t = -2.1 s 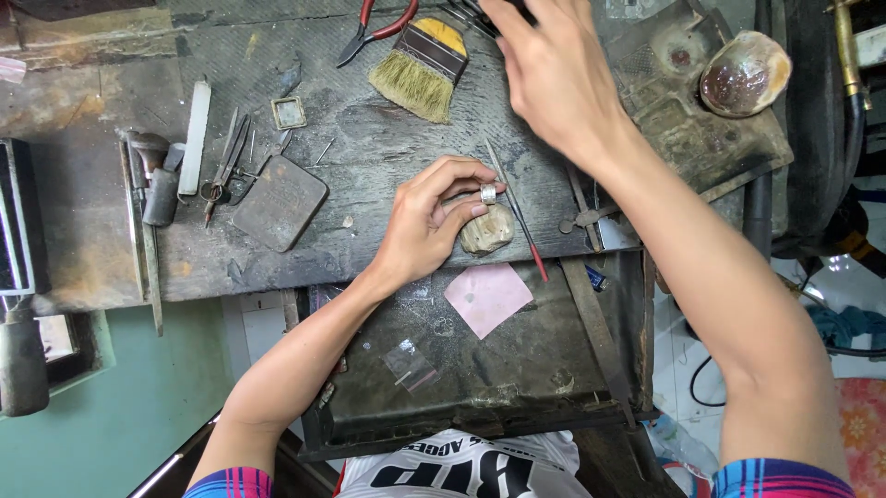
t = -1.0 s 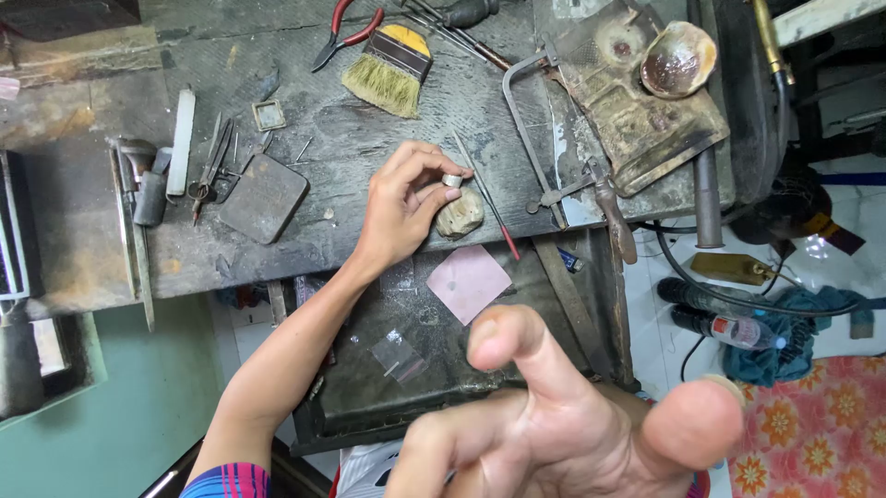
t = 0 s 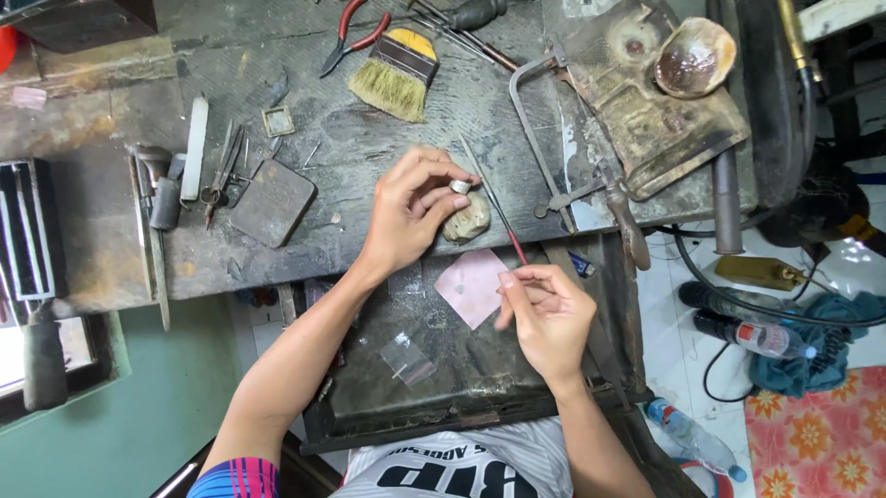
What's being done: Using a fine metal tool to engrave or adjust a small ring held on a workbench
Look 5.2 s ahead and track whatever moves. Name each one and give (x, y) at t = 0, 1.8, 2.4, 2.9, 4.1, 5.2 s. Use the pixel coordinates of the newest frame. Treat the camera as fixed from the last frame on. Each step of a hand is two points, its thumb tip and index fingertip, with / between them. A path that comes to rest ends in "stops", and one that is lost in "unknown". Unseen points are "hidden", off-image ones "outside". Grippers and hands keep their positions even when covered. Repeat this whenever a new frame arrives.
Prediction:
graver with dark bulb handle: (473, 14) hidden (514, 212) (513, 215) (513, 208) (515, 207)
left hand: (467, 193)/(467, 173) (467, 202)/(463, 192) (465, 191)/(474, 183) stops

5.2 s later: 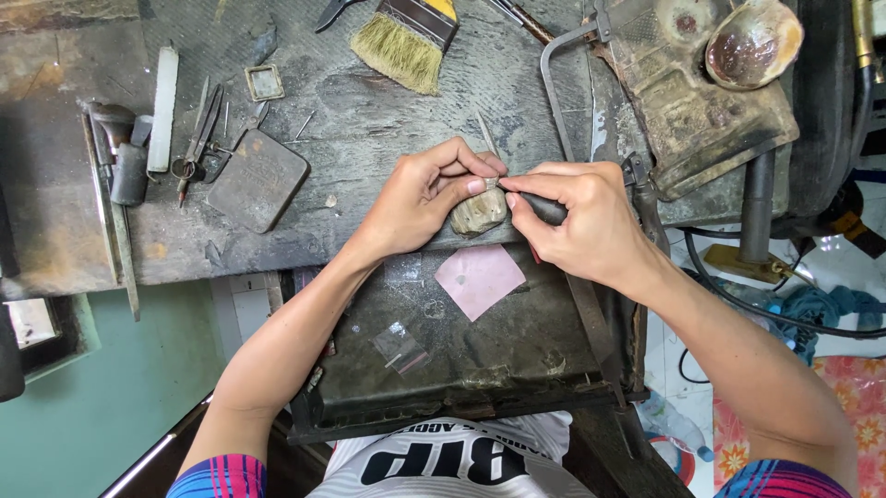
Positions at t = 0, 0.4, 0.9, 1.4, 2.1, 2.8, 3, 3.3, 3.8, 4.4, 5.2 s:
right hand: (516, 196)/(498, 193) (515, 195)/(498, 191) (516, 195)/(498, 192) (511, 193)/(498, 191) (514, 196)/(519, 207) (511, 197)/(517, 207) (517, 199)/(523, 203) (507, 191)/(514, 203) (510, 192)/(516, 201) (514, 198)/(511, 200) (518, 197)/(532, 204)

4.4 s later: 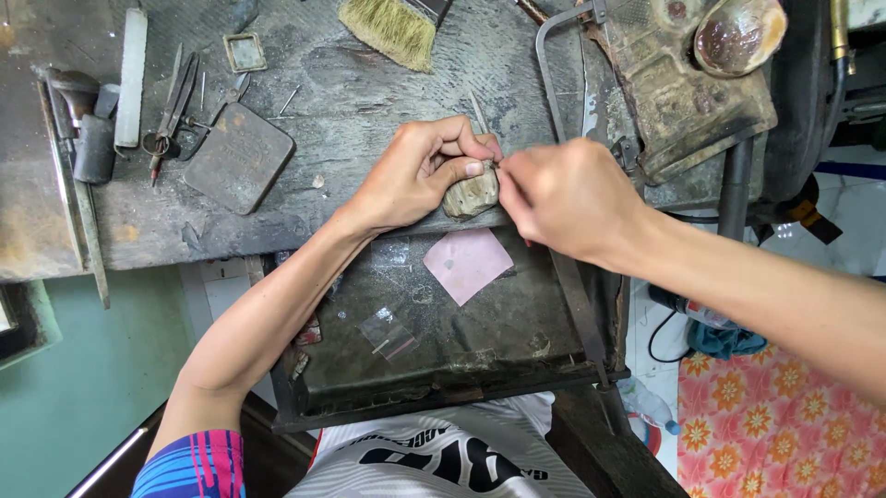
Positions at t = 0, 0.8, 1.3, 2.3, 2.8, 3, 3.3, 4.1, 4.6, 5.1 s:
small silver ring: (489, 165) (487, 163) (487, 163) (487, 164) (486, 164) (485, 165) (486, 162) (472, 154) stops
graver with dark bulb handle: hidden hidden (528, 186) hidden hidden hidden (596, 152) (372, 49) outside outside
left hand: (483, 167)/(488, 161) (482, 164)/(487, 160) (482, 163)/(484, 158) (483, 167)/(486, 162) (482, 169)/(484, 162) (482, 166)/(487, 158) (477, 163)/(487, 154) (473, 164)/(456, 142) (471, 171)/(454, 141) (476, 170)/(463, 138)
right hand: (509, 179)/(506, 181) (512, 178)/(526, 186) (506, 172)/(504, 186) (512, 180)/(525, 190) (517, 188)/(514, 192) (516, 171)/(513, 164) (562, 141)/(564, 123) unknown

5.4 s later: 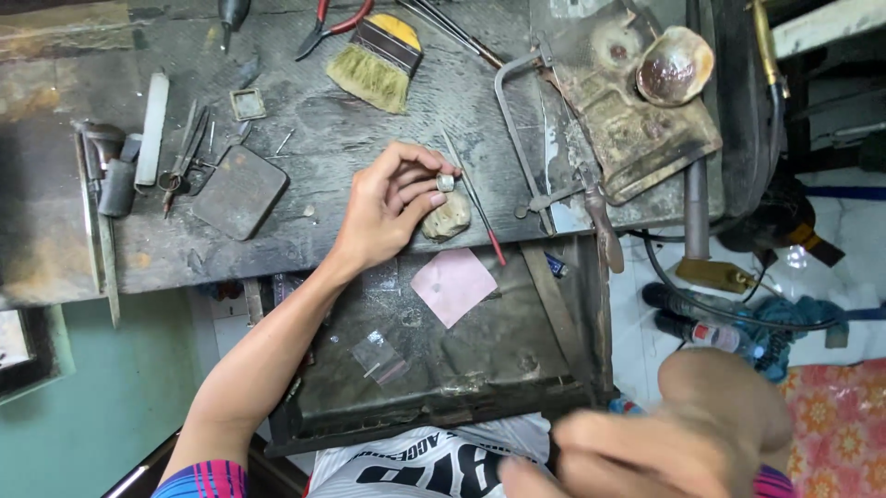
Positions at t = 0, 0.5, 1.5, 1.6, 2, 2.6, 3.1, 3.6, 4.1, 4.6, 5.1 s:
small silver ring: (444, 183) (447, 181) (446, 173) (445, 168) (443, 168) (437, 175) (446, 203) stops
jeweler's saw with wooden handle: (534, 191) (534, 191) (626, 210) (617, 216) (582, 222) (545, 179) stops
needle file with red handle: (473, 196) (473, 196) (473, 196) (473, 196) (473, 196) (473, 196) (499, 237) (477, 239) (469, 246) (454, 225) (450, 239)
left hand: (443, 193)/(437, 166) (446, 192)/(439, 173) (450, 191)/(445, 159) (450, 194)/(443, 157) (446, 191)/(440, 157) (444, 188)/(436, 164) (459, 221)/(446, 207) (454, 224)/(451, 194) (442, 216)/(430, 191) (454, 212)/(439, 189) (453, 212)/(438, 189)
right hand: (508, 465)/(524, 412) (599, 210)/(621, 179) (564, 268)/(593, 222) (538, 272)/(591, 225) (573, 231)/(588, 211) (589, 205)/(599, 197) (508, 265)/(505, 226) (490, 282)/(498, 250) (470, 286)/(479, 254) (434, 273)/(439, 242) (435, 288)/(435, 263)

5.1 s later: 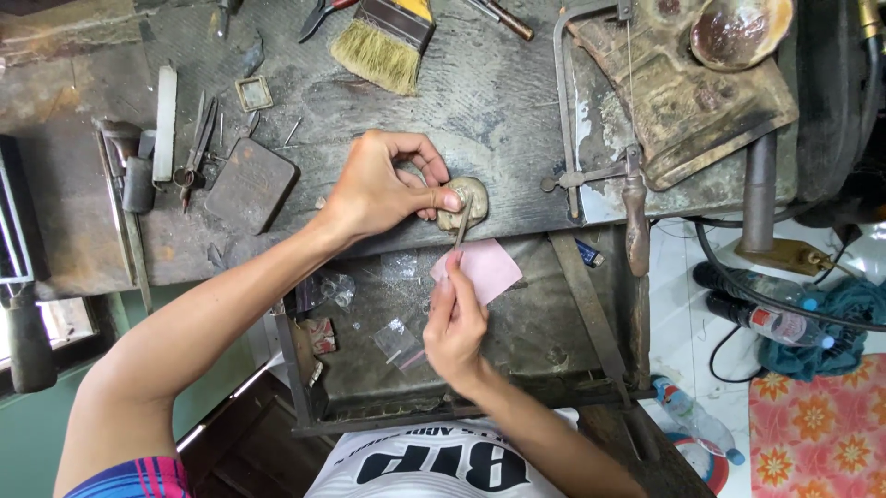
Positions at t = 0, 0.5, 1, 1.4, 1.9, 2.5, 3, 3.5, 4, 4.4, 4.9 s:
needle file with red handle: (461, 235) (465, 183) (469, 234) (469, 239) (467, 187) (469, 241) (466, 195) (469, 206) (469, 242) (468, 243) (466, 194)
right hand: (448, 284)/(447, 259) (467, 242)/(460, 208) (465, 286)/(462, 258) (463, 293)/(460, 264) (466, 249)/(462, 218) (471, 293)/(463, 261) (473, 246)/(459, 217) (474, 262)/(463, 227) (471, 294)/(462, 267) (469, 293)/(460, 267) (468, 250)/(455, 222)

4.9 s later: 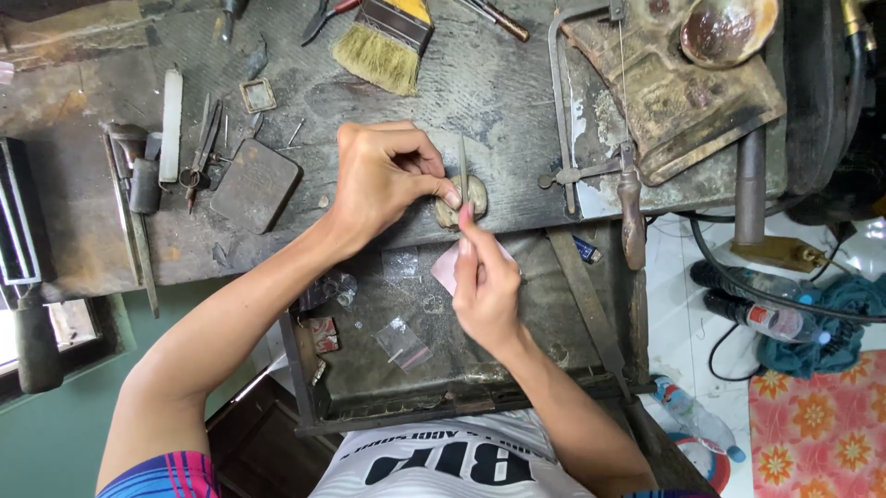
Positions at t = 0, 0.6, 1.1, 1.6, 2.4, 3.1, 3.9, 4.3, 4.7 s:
needle file with red handle: (464, 188) (466, 240) (467, 217) (464, 184) (463, 199) (465, 186) (464, 183) (465, 191) (469, 212)
right hand: (466, 243)/(453, 215) (463, 292)/(453, 268) (464, 263)/(455, 239) (468, 233)/(454, 206) (465, 259)/(457, 230) (467, 268)/(458, 240) (468, 242)/(455, 214) (471, 246)/(458, 218) (472, 264)/(460, 238)

